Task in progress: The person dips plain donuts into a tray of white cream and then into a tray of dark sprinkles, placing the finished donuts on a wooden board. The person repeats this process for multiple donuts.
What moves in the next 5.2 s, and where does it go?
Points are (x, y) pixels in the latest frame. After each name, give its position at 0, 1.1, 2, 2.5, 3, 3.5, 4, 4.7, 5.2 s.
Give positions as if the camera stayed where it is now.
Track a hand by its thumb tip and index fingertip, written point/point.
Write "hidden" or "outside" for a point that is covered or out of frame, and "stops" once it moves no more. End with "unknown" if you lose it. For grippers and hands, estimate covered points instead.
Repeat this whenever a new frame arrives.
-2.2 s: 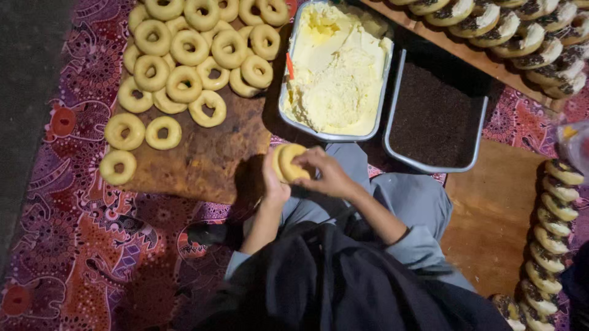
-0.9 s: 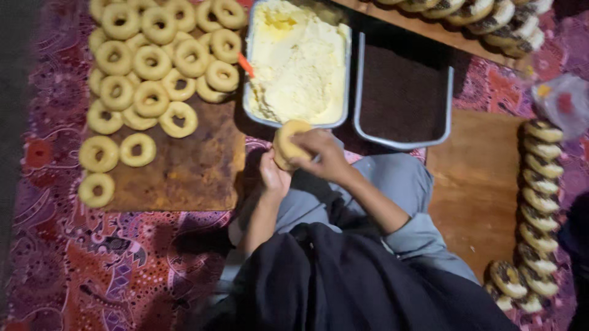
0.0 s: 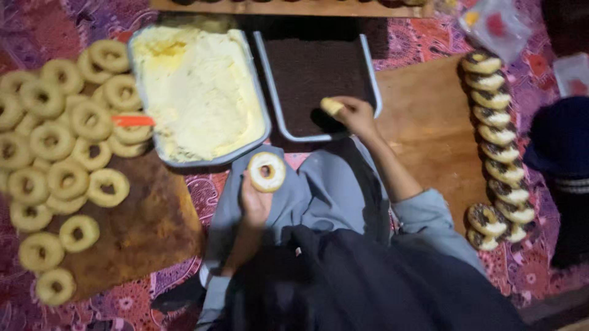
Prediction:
ring donut: (332, 108) (478, 198) stops
ring donut: (266, 171) (345, 198) (397, 139) (486, 180) (459, 183) stops
ring donut: (41, 252) (41, 252) (41, 252) (41, 252) (41, 252) (41, 252) (39, 257) (170, 243) (251, 205)
ring donut: (55, 287) (55, 287) (55, 287) (55, 287) (55, 287) (55, 287) (61, 291) (141, 259) (214, 225)
ring donut: (79, 234) (79, 234) (79, 234) (79, 234) (79, 234) (79, 234) (61, 250) (92, 236) (92, 236)
left hand: (244, 170)/(260, 157) (335, 176)/(350, 183) (251, 178)/(269, 172) (247, 182)/(265, 176) (137, 257)/(148, 247) (62, 271)/(66, 289) (72, 240)/(36, 261) (170, 240)/(138, 240) (222, 235)/(199, 218)
right hand: (342, 110)/(335, 102) (359, 185)/(346, 184) (419, 139)/(410, 132) (504, 188)/(512, 185) (430, 167)/(434, 161) (312, 140)/(312, 131) (294, 138)/(292, 129) (278, 164)/(275, 155) (256, 193)/(251, 190)

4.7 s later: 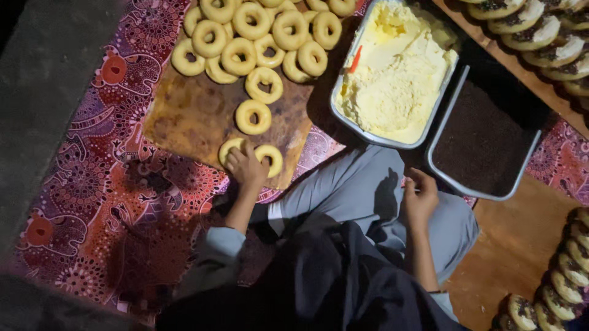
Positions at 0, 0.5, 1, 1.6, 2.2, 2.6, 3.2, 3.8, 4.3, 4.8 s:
ring donut: (267, 161) (369, 191) (351, 185) (412, 119) (376, 109) (367, 122) (380, 156) (369, 102) (376, 155) (372, 164)
ring donut: (235, 154) (344, 184) (330, 181) (311, 157) (325, 143) (326, 147) (364, 149) (318, 144) (323, 152) (341, 153)
left hand: (266, 159)/(250, 139) (351, 200)/(341, 170) (319, 170)/(341, 168) (299, 146)/(314, 143) (305, 129)/(327, 125) (308, 131)/(330, 131) (360, 155)/(370, 137) (299, 135)/(320, 125) (308, 143)/(328, 135) (330, 143)/(352, 135)
right hand: (411, 179)/(415, 170) (385, 188)/(377, 180) (360, 207)/(368, 179) (396, 138)/(404, 120) (362, 130)/(364, 111) (366, 135)/(370, 119) (383, 172)/(392, 151) (362, 116)/(371, 99) (367, 169)/(370, 150) (376, 190)/(379, 163)

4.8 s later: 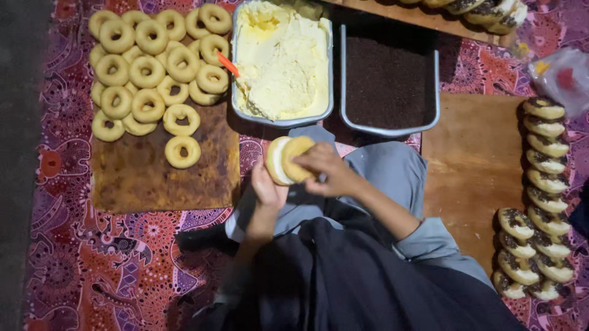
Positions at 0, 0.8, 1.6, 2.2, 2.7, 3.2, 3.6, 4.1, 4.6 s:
ring donut: (299, 158) (339, 149) (384, 116) (529, 216) (522, 219) stops
ring donut: (281, 161) (311, 164) (325, 171) (369, 183) (379, 200) (372, 122) (414, 138) (534, 200) (522, 198)
stained wooden board: (165, 117) (165, 117) (165, 117) (165, 117) (165, 117) (165, 117) (176, 125) (202, 144) (164, 158)
left hand: (257, 157)/(275, 142) (290, 157)/(312, 150) (307, 160)/(327, 156) (360, 169)/(379, 171) (376, 179)/(386, 181) (217, 185)/(221, 183) (222, 194)/(219, 193) (216, 209)/(210, 212) (187, 242)/(182, 251)
right hand: (307, 178)/(296, 155) (330, 176)/(333, 152) (394, 123)/(392, 114) (541, 226)/(553, 223) (460, 191)/(436, 189) (379, 116)/(381, 110) (434, 130)/(422, 123) (548, 208)/(560, 206) (544, 216)/(548, 212)

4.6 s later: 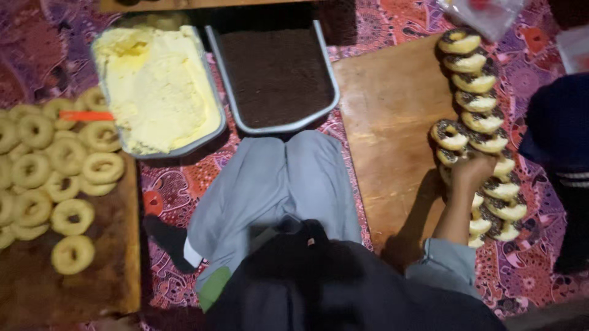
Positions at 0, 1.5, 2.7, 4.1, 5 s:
ring donut: (73, 255) (213, 171) (156, 147) (167, 177) (277, 111)
ring donut: (73, 217) (185, 208) (174, 185) (175, 183) (258, 183)
stained wooden board: (55, 216) (67, 233) stops
left hand: (116, 287)/(118, 296) (181, 199)/(185, 194) (149, 194)/(165, 174) (147, 183)/(170, 162) (231, 176)/(252, 167)
right hand: (470, 156)/(472, 151) (206, 180)/(211, 163) (160, 166)/(141, 154) (179, 200)/(159, 188) (279, 132)/(270, 121)

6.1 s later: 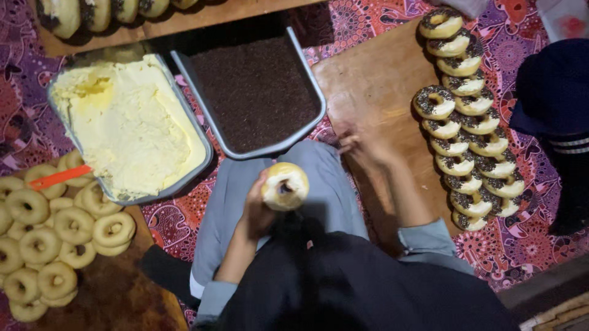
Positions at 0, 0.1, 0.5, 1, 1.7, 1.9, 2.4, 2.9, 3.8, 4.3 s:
ring donut: (284, 187) (284, 191) (272, 116) (350, 114) (415, 98) stops
ring donut: (114, 229) (114, 229) (114, 229) (114, 229) (114, 229) (114, 229) (75, 228) (214, 195) (130, 184) (145, 157)
ring donut: (74, 225) (74, 225) (74, 225) (74, 225) (74, 225) (74, 225) (74, 225) (171, 237) (162, 219) (158, 212)
left hand: (262, 175)/(279, 169) (261, 174)/(274, 166) (205, 190)/(218, 180) (211, 188)/(222, 181) (121, 253)/(130, 247) (97, 259)/(95, 275) (87, 217)/(64, 236) (188, 229)/(174, 223) (148, 226)/(158, 206) (154, 220)/(163, 203)
right hand: (351, 135)/(339, 122) (297, 165)/(283, 164) (271, 119)/(269, 109) (373, 104)/(361, 99) (442, 104)/(451, 96) (418, 127)/(418, 119) (365, 136)/(368, 127) (219, 199)/(219, 183) (162, 194)/(141, 185) (170, 179)/(147, 167)

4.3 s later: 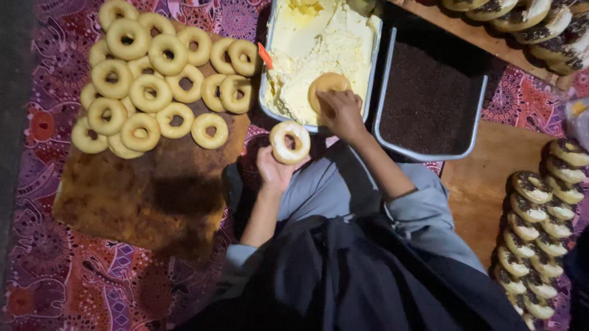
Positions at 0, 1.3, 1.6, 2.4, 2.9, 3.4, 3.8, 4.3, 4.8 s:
ring donut: (329, 92) (382, 146) (426, 112) (547, 172) (548, 162) stops
ring donut: (289, 142) (328, 150) (340, 152) (355, 162) (384, 174) (421, 95) (411, 107) (547, 147) (525, 139)
left hand: (268, 145)/(284, 135) (313, 138)/(334, 131) (319, 138)/(342, 135) (347, 148)/(366, 148) (382, 166)/(386, 157) (287, 146)/(295, 145) (258, 148)/(263, 142) (275, 162)/(269, 169) (264, 165)/(253, 171)
right hand: (321, 122)/(316, 100) (349, 171)/(370, 137) (416, 115)/(419, 100) (542, 186)/(541, 180) (509, 167)/(501, 162) (419, 100)/(418, 88) (416, 113)/(418, 101) (559, 163)/(566, 158) (548, 159)/(554, 151)

